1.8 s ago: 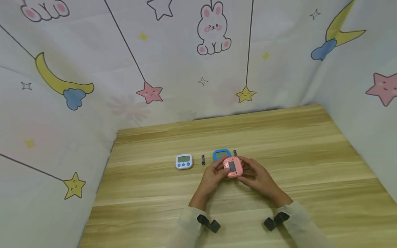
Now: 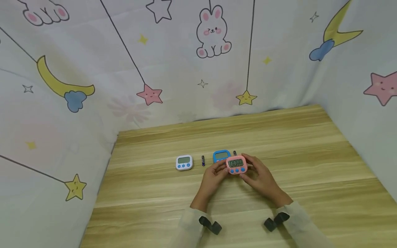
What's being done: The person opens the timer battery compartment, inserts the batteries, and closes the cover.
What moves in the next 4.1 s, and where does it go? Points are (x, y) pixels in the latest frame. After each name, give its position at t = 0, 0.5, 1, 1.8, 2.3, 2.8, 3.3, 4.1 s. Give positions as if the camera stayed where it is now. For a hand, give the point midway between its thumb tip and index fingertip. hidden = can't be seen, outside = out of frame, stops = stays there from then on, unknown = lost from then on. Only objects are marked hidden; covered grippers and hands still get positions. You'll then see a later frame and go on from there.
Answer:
pink digital timer: (236, 165) (237, 165) (238, 167) (246, 162) (253, 157) (254, 155) stops
left hand: (224, 163) (225, 163) (226, 164) (220, 154) stops
right hand: (237, 164) (237, 164) (237, 166) (245, 162) (251, 156) (251, 154) (252, 152) (253, 149)

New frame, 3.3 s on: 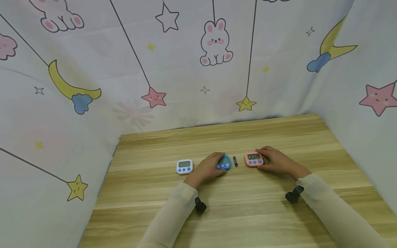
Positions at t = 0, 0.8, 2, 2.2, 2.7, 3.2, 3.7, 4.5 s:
blue digital timer: (224, 163) (224, 161) (225, 168) (225, 168) (226, 170) (226, 171) (227, 168) (228, 168)
left hand: (222, 160) (223, 159) (222, 164) (223, 165) (225, 168) (226, 168) (222, 166) (222, 166)
right hand: (252, 158) (254, 155) (234, 160) (230, 163) (226, 169) (226, 171) (225, 169) (229, 166)

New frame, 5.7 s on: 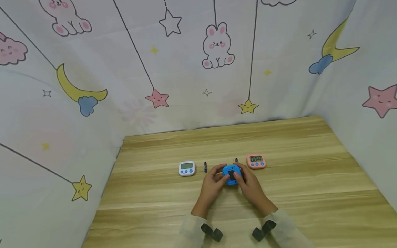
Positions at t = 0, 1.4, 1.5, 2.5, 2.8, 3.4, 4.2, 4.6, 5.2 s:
blue digital timer: (232, 175) (235, 176) (234, 176) (234, 176) (234, 175) (233, 174) (223, 167) stops
blue battery cover: hidden hidden hidden (241, 175) (241, 174) (240, 173) (240, 175) (233, 182) (232, 184)
left hand: (224, 169) (227, 170) (227, 170) (227, 169) (226, 168) (225, 167) (215, 162) stops
right hand: (230, 167) (232, 167) (232, 167) (233, 166) (234, 166) (236, 168) (236, 170) (228, 175) (227, 178)

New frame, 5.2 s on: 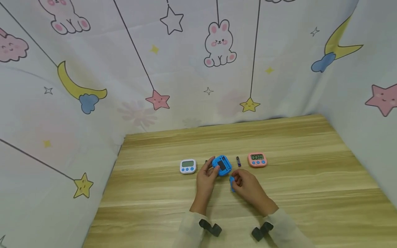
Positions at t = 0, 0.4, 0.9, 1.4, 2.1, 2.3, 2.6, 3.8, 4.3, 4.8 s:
small black battery: (238, 161) (238, 161) (238, 161) (238, 161) (238, 161) (238, 161) (238, 160) (237, 162) (234, 169) (231, 170)
right hand: (228, 178) (228, 180) (227, 180) (228, 180) (233, 160) (234, 159) (235, 159) (232, 162) (230, 169) (229, 171)

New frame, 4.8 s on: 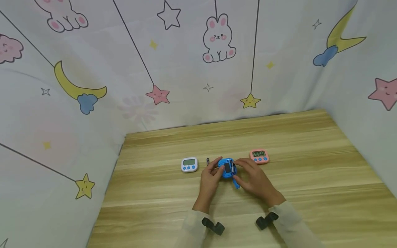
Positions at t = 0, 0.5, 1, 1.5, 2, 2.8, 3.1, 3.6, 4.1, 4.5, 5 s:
right hand: (230, 169) (230, 169) (231, 168) (231, 166) (231, 167) (232, 166) (230, 168) (231, 176) (231, 178) (230, 179) (230, 173)

